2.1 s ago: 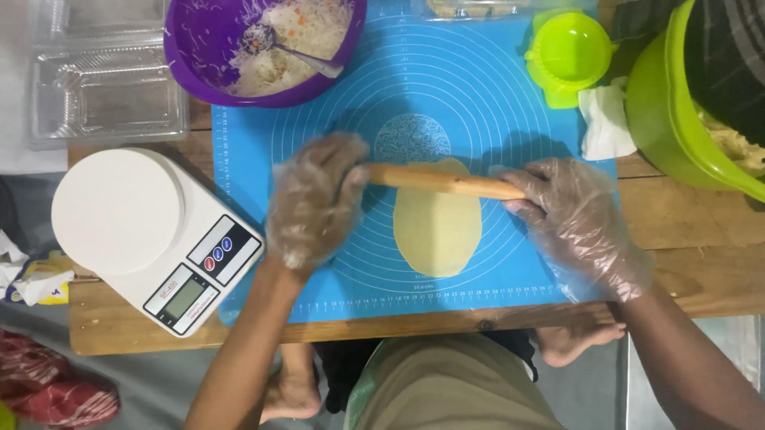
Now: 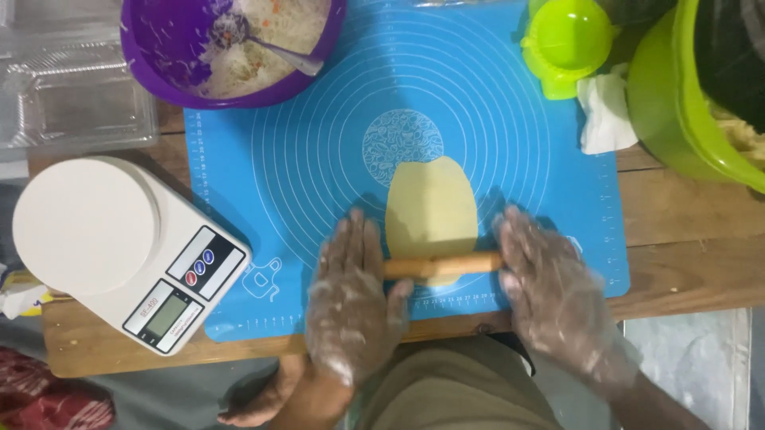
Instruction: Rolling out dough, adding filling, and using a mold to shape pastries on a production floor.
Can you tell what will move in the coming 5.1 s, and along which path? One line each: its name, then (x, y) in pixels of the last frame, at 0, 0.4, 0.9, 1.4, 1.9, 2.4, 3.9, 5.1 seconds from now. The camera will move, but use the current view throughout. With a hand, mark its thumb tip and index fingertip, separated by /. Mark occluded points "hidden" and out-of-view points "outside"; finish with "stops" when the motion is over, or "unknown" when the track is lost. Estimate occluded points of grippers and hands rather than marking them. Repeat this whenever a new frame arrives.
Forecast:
wooden rolling pin: (442, 265) (445, 204) (446, 217) (465, 290) (534, 303) (618, 196) (645, 177) (612, 180)
flat round sheet of dough: (432, 220) (432, 220) (432, 220) (432, 220) (428, 217) (417, 220) (457, 288) (432, 243)
left hand: (412, 278)/(367, 218) (410, 151)/(362, 93) (413, 189)/(373, 127) (427, 342)/(396, 277) (447, 175)/(434, 158) (434, 160)/(422, 165) (414, 253)/(424, 239) (412, 307)/(410, 246)
right hand: (510, 277)/(502, 221) (475, 161)/(479, 100) (473, 198)/(477, 129) (512, 312)/(509, 261) (578, 308)/(570, 287) (641, 221)/(653, 191) (476, 295)/(478, 273) (626, 207)/(636, 157)

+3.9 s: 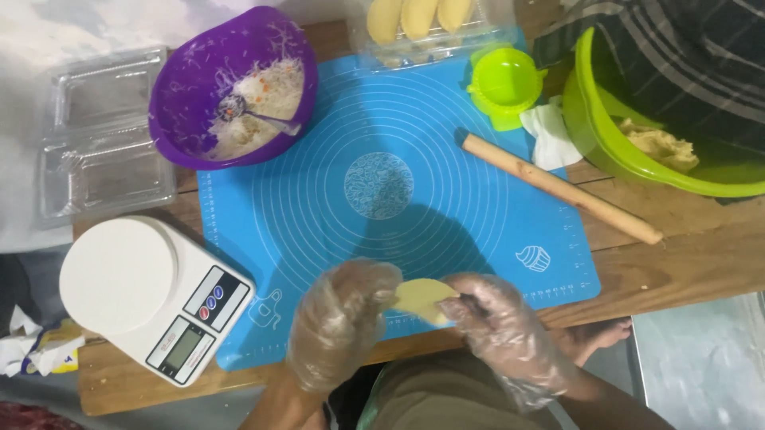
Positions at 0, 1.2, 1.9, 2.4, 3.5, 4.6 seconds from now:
wooden rolling pin: (562, 189) (553, 195) (438, 284) (419, 257) (419, 248) (413, 308)
flat round sheet of dough: (423, 300) (410, 266) (405, 262) stops
left hand: (379, 270)/(385, 258) (398, 328)/(390, 271) (334, 303)/(351, 285) (410, 219)/(378, 155) (401, 203)/(368, 141) (393, 311)/(360, 252)
right hand: (442, 305)/(441, 285) (569, 217)/(568, 174) (472, 293)/(457, 272) (443, 264)/(460, 194) (437, 247)/(450, 182) (449, 343)/(442, 289)

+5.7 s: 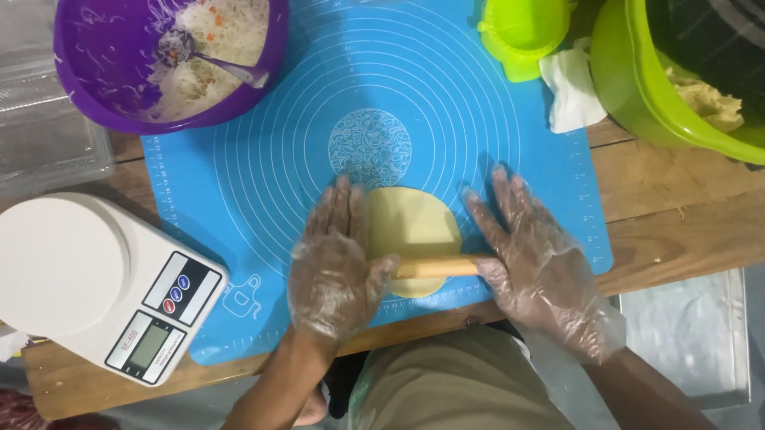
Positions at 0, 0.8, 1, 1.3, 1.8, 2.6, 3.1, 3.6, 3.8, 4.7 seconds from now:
wooden rolling pin: (436, 266) (439, 312) (492, 294) (564, 242) (552, 243) (545, 243) (543, 237) (498, 238) (443, 251) (410, 250)
left hand: (392, 260)/(358, 188) (354, 294)/(353, 266) (376, 294)/(387, 241) (391, 297)/(394, 252) (395, 293)/(395, 269) (385, 286)/(382, 277) (395, 357)/(397, 329) (407, 381)/(401, 340) (372, 342)/(376, 324) (381, 205)/(345, 139)
right hand: (476, 265)/(471, 194) (496, 296)/(486, 274) (540, 293)/(530, 258) (594, 265)/(595, 236) (589, 265)/(589, 234) (584, 266)/(590, 234) (581, 261)/(585, 230) (540, 255)/(547, 226) (487, 253)/(492, 227) (437, 253)/(435, 174)

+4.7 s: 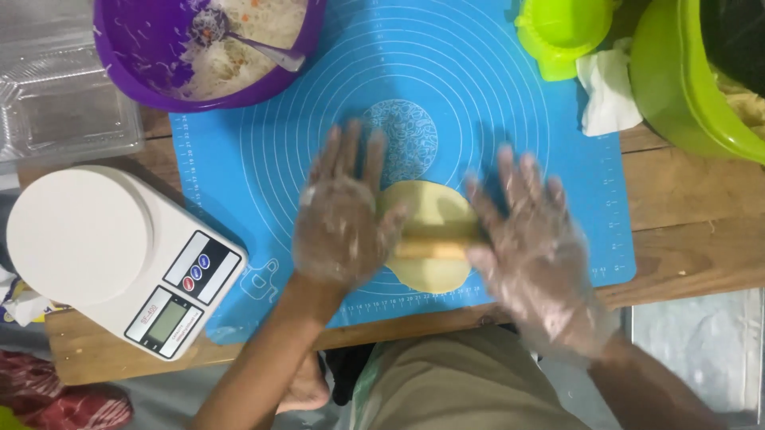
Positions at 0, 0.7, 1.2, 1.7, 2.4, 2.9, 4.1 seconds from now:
wooden rolling pin: (438, 248) (438, 256) (427, 269) (417, 292) (434, 267) (436, 252) (427, 279)
left hand: (409, 200)/(378, 132) (407, 209)/(371, 144) (395, 223)/(375, 157) (377, 259)/(364, 199) (386, 202)/(363, 143) (390, 180)/(358, 127) (400, 272)/(378, 205)
right hand: (465, 252)/(470, 173) (470, 253)/(466, 186) (455, 295)/(452, 223) (448, 336)/(444, 275) (461, 276)/(463, 207) (464, 241)/(469, 165) (448, 318)/(455, 236)

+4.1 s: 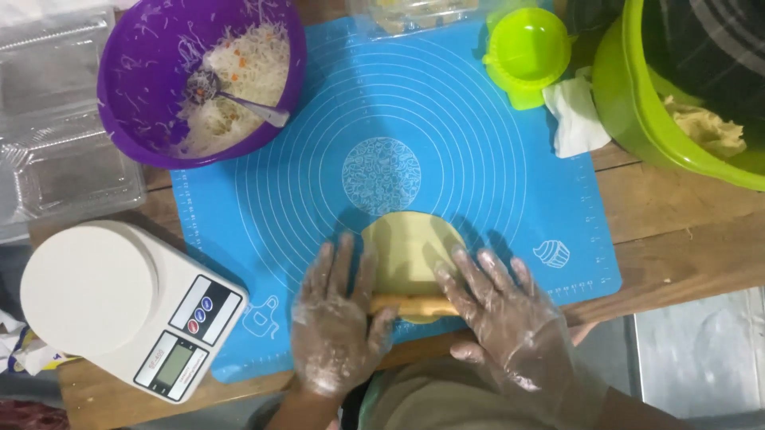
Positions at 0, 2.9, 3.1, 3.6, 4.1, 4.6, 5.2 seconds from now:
wooden rolling pin: (418, 306) (428, 255) (431, 276) (429, 331) (522, 300) (567, 202) (571, 232)
left hand: (393, 300)/(368, 237) (389, 211)/(348, 149) (396, 253)/(359, 189) (398, 358)/(386, 330) (363, 209)/(382, 183) (402, 205)/(395, 208) (418, 226)/(414, 226)
right hand: (440, 343)/(440, 265) (454, 215)/(471, 145) (455, 260)/(460, 190) (490, 364)/(459, 321) (564, 319)/(550, 281) (611, 226)/(593, 184) (540, 175)/(548, 148)

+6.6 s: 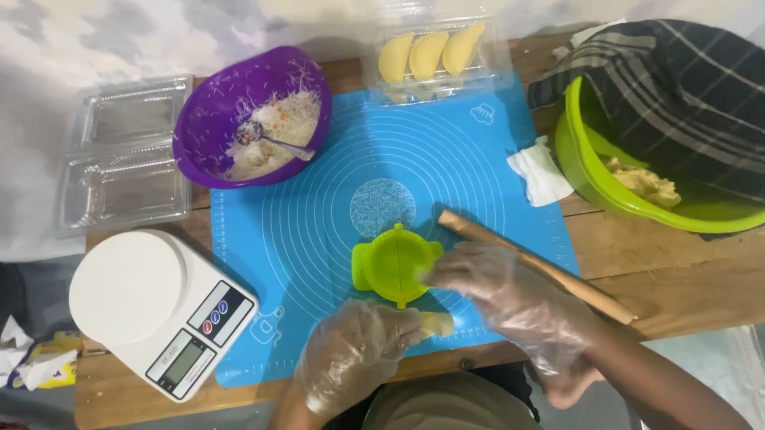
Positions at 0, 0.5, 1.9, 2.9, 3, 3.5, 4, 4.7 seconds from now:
flat round sheet of dough: (428, 325) (425, 337) (403, 273) (396, 270) (398, 270) (399, 268) (399, 265) (392, 265)
left hand: (426, 325)/(438, 326) (413, 333)/(400, 319) (377, 248)/(377, 242) (376, 244)/(378, 238) (377, 242)/(378, 238) (381, 236)/(374, 236) (388, 253)/(363, 227) (404, 300)/(391, 223)
right hand: (459, 279)/(424, 284) (427, 368)/(432, 296) (430, 251)/(419, 238) (425, 251)/(412, 239) (423, 248)/(415, 238) (419, 235)/(411, 226) (429, 231)/(413, 219) (419, 262)/(397, 220)

